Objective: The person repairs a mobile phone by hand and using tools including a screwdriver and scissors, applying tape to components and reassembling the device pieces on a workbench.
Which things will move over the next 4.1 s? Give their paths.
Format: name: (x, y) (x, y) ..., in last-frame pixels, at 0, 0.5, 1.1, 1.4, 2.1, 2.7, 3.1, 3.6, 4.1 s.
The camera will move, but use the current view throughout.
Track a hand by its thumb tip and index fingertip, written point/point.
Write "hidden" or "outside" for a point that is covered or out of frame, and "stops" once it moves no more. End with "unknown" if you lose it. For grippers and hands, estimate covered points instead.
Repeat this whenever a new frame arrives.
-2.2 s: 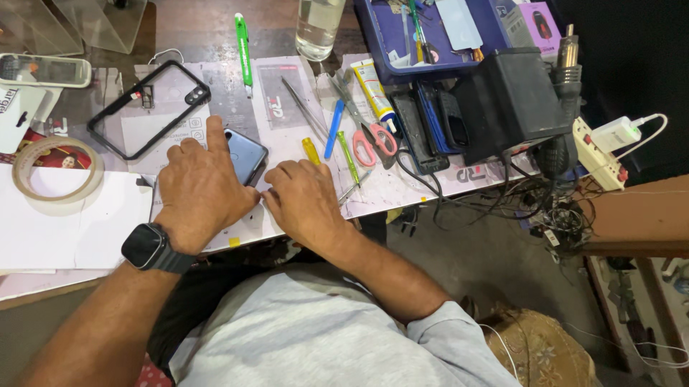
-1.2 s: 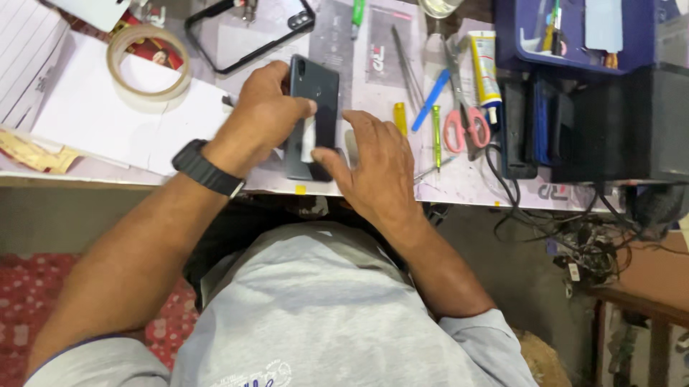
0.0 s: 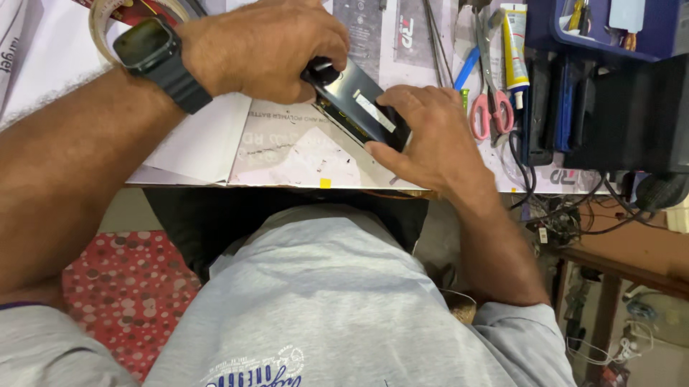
blue-grey phone back cover: (357, 103) (363, 93) (365, 94) (367, 98) (375, 80) stops
phone body with black and yellow battery: (344, 118) (350, 111) (339, 103) (342, 104) (335, 95) stops
left hand: (305, 88)/(326, 70) (314, 70)/(334, 53) (312, 75)/(330, 59) (311, 72)/(325, 58) (318, 68)/(320, 52) (316, 67)/(324, 46) (319, 68)/(321, 50) (317, 69)/(318, 53) (316, 64)/(315, 51)
right hand: (373, 148)/(384, 101) (385, 132)/(394, 91) (347, 137)/(349, 116) (349, 140)/(350, 128) (379, 131)/(375, 118) (360, 107)/(348, 73) (358, 108)/(348, 74) (355, 106)/(341, 80) (357, 112)/(348, 88)

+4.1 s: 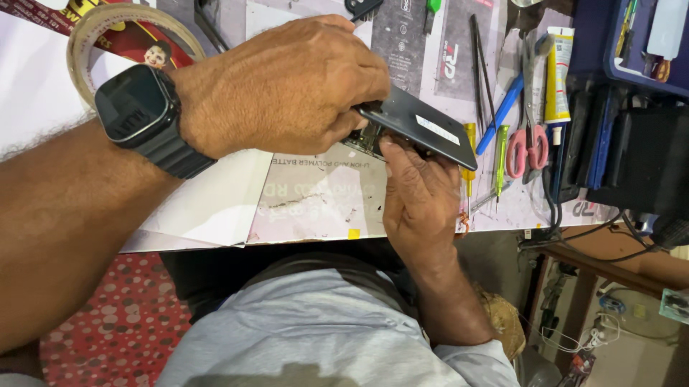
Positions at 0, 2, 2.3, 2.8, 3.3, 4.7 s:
blue-grey phone back cover: (416, 125) (392, 29) (392, 29) (392, 29) (392, 29) (343, 203)
phone body with black and yellow battery: (367, 141) (405, 140) (395, 166) (369, 186) (376, 215) (376, 215)
left hand: (354, 118)/(355, 104) (347, 33)/outside (354, 111)/(349, 71) (335, 214)/(328, 182) (318, 223)/(300, 209) (281, 176)/(297, 159)
right hand: (392, 165)/(387, 144) (402, 180)/(428, 134) (363, 199)/(409, 162) (348, 205)/(393, 166) (375, 142)/(427, 104) (363, 262)/(413, 208)

